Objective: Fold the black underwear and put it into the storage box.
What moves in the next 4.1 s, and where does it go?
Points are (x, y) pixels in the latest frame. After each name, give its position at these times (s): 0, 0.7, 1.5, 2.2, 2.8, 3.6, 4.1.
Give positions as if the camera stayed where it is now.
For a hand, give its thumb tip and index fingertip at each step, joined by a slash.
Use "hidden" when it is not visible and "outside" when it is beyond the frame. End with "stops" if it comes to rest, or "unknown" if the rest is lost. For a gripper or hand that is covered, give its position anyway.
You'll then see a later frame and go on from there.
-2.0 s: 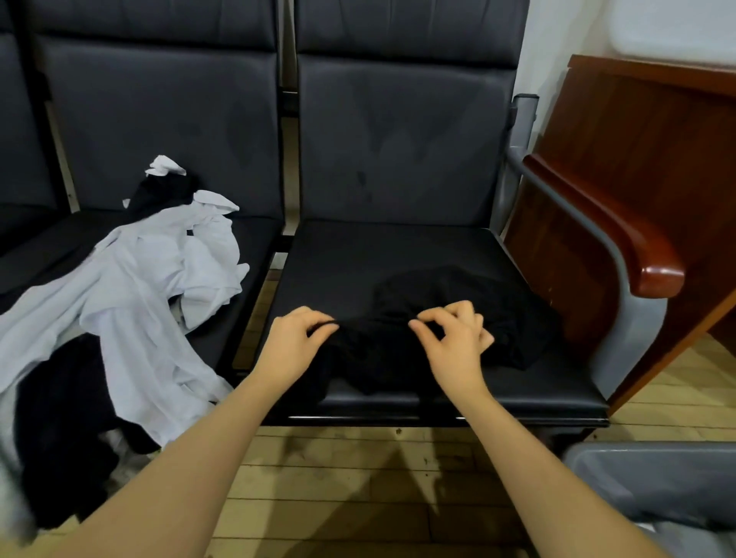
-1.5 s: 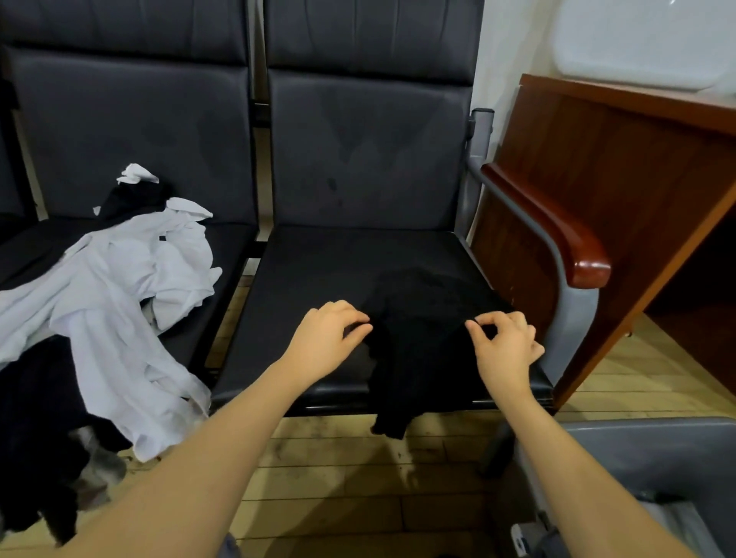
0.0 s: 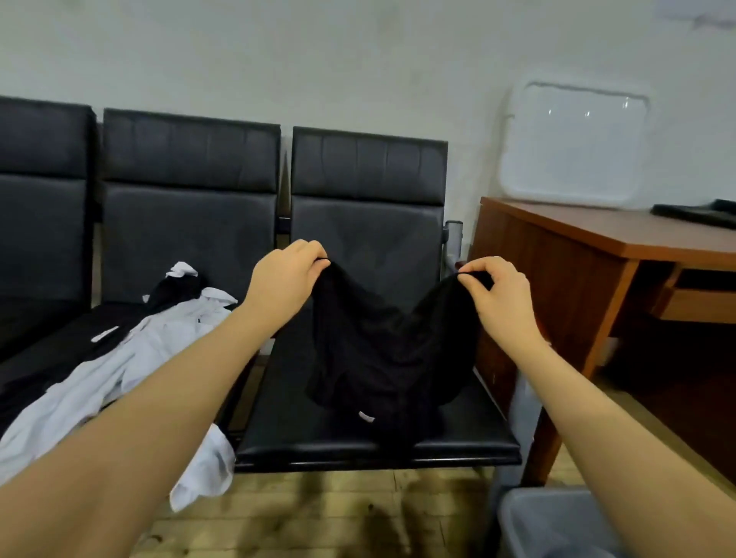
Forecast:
black sleeveless undershirt: (389, 362) (394, 384) (373, 383) (363, 397) (360, 403) (390, 423) (378, 445)
left hand: (324, 257)/(319, 259) (339, 200)/(337, 210) (345, 276)/(340, 277) (366, 279)/(358, 282) (362, 280)/(359, 280) (363, 320)/(373, 314) (318, 309)/(313, 309)
right hand: (462, 272)/(457, 270) (440, 234)/(445, 227) (398, 273)/(396, 279) (384, 297)/(383, 300) (369, 303)/(369, 297) (406, 330)/(404, 327) (429, 356)/(420, 346)

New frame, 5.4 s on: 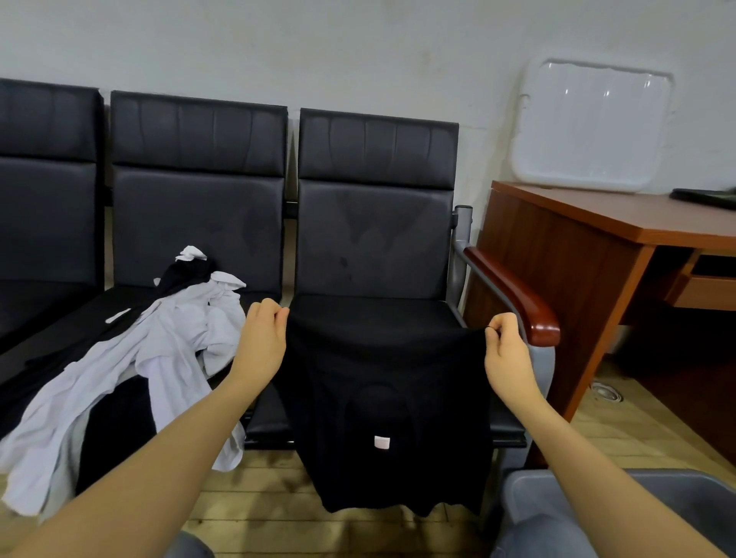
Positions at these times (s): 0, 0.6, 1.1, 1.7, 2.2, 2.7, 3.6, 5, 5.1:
black sleeveless undershirt: (385, 414) (385, 433) (374, 446) (380, 395) (382, 356) (377, 379) (375, 386) (359, 385) (355, 386)
left hand: (285, 309)/(283, 325) (293, 314)/(290, 307) (291, 325)/(290, 320) (329, 304)/(327, 303) (333, 275)/(330, 280) (310, 331)/(305, 343) (352, 391)/(337, 367) (297, 348)/(295, 332) (297, 339)/(297, 322)
right hand: (487, 330)/(486, 335) (487, 332)/(482, 326) (462, 337)/(460, 329) (426, 312)/(424, 310) (431, 288)/(430, 285) (442, 355)/(438, 355) (401, 393)/(405, 372) (368, 379)/(370, 361) (350, 379)/(353, 361)

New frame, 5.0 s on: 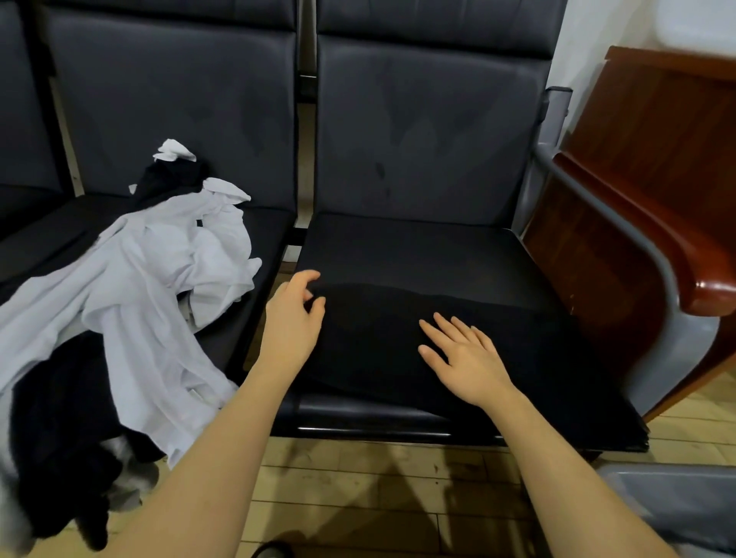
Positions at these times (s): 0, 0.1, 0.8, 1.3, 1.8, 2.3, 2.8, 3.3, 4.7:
black sleeveless undershirt: (408, 351) (403, 354) (471, 377) (491, 378) (457, 366) (473, 365) (465, 359) (459, 361) (466, 376)
left hand: (321, 297)/(318, 273) (320, 286)/(320, 260) (479, 312)/(490, 286) (525, 307)/(528, 286) (437, 334)/(437, 305) (456, 325)/(454, 294) (450, 326)/(446, 300) (464, 395)/(461, 365) (426, 426)/(434, 412)
right hand: (421, 343)/(421, 315) (396, 342)/(398, 314) (506, 355)/(504, 332) (560, 333)/(546, 328) (472, 309)/(488, 311) (529, 307)/(534, 295) (497, 323)/(500, 309) (479, 365)/(477, 359) (514, 445)/(509, 423)

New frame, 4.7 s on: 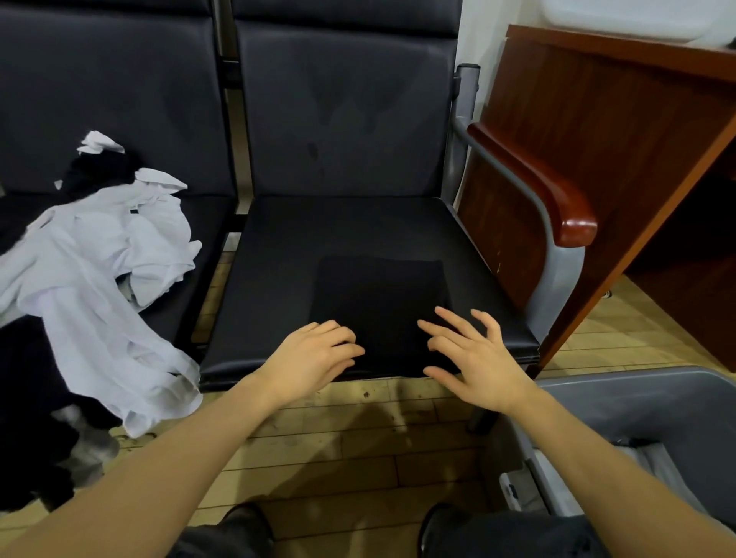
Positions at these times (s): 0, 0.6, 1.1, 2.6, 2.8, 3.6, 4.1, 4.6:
black sleeveless undershirt: (382, 313) (382, 313) (389, 316) (636, 463) (597, 486) (573, 482) (573, 482) hidden
left hand: (354, 360)/(363, 350) (367, 329)/(364, 319) (342, 286)/(334, 253) (597, 443)/(579, 405) (560, 473)/(546, 429) (614, 405)/(614, 379) (419, 278)/(420, 237) (67, 300)/(65, 276)
right hand: (426, 365)/(426, 351) (445, 340)/(457, 343) (431, 291)/(436, 266) (665, 455)/(657, 411) (618, 477)/(605, 439) (641, 421)/(631, 399) (461, 265)/(452, 239) (131, 255)/(128, 240)

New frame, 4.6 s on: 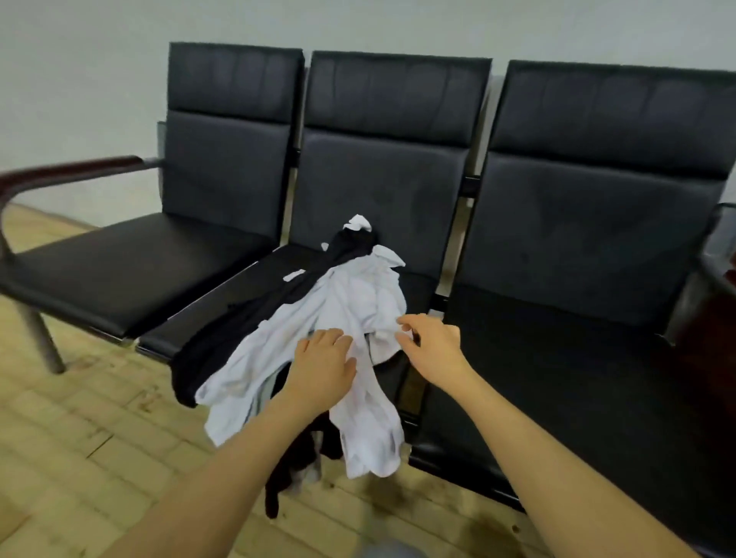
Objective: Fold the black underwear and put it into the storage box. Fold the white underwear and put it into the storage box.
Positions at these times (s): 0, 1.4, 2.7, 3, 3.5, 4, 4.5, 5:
white sleeveless undershirt: (359, 368) (389, 367) (580, 457) (557, 455) (568, 451) (591, 446) (594, 442) (586, 442)
left hand: (354, 353)/(352, 332) (368, 312)/(362, 324) (580, 416)/(561, 394) (526, 413)/(520, 385) (534, 421)/(536, 410) (567, 422)/(569, 415) (581, 430)/(573, 422) (539, 378)/(542, 383)
right hand: (399, 330)/(395, 317) (441, 333)/(432, 340) (616, 430)/(608, 404) (588, 435)/(581, 406) (533, 436)/(543, 423) (619, 415)/(611, 407) (640, 432)/(624, 427) (599, 415)/(601, 398)

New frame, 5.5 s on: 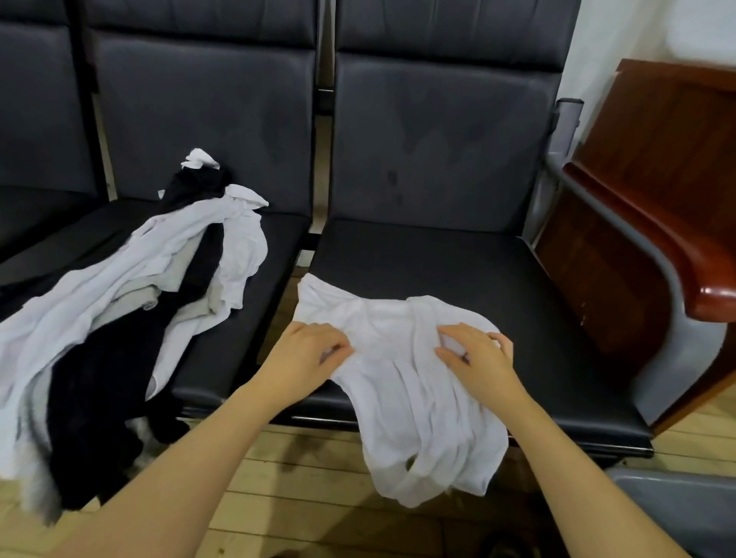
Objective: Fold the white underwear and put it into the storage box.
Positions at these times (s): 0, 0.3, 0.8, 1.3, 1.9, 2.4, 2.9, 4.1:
white sleeveless undershirt: (408, 374) (405, 378) (400, 381) (403, 388) (454, 376) (493, 366) (460, 329) (409, 386)
left hand: (352, 346)/(350, 347) (344, 372)/(336, 365) (333, 372)/(306, 375) (324, 313)/(309, 321) (375, 185)/(381, 178) (575, 226)/(566, 167) (502, 153)/(510, 159) (456, 341)/(442, 332)
right hand: (439, 342)/(436, 325) (452, 345)/(447, 332) (469, 338)/(470, 321) (500, 323)/(499, 326) (596, 195)/(590, 194) (591, 165)/(584, 157) (623, 204)/(641, 178) (471, 334)/(460, 327)

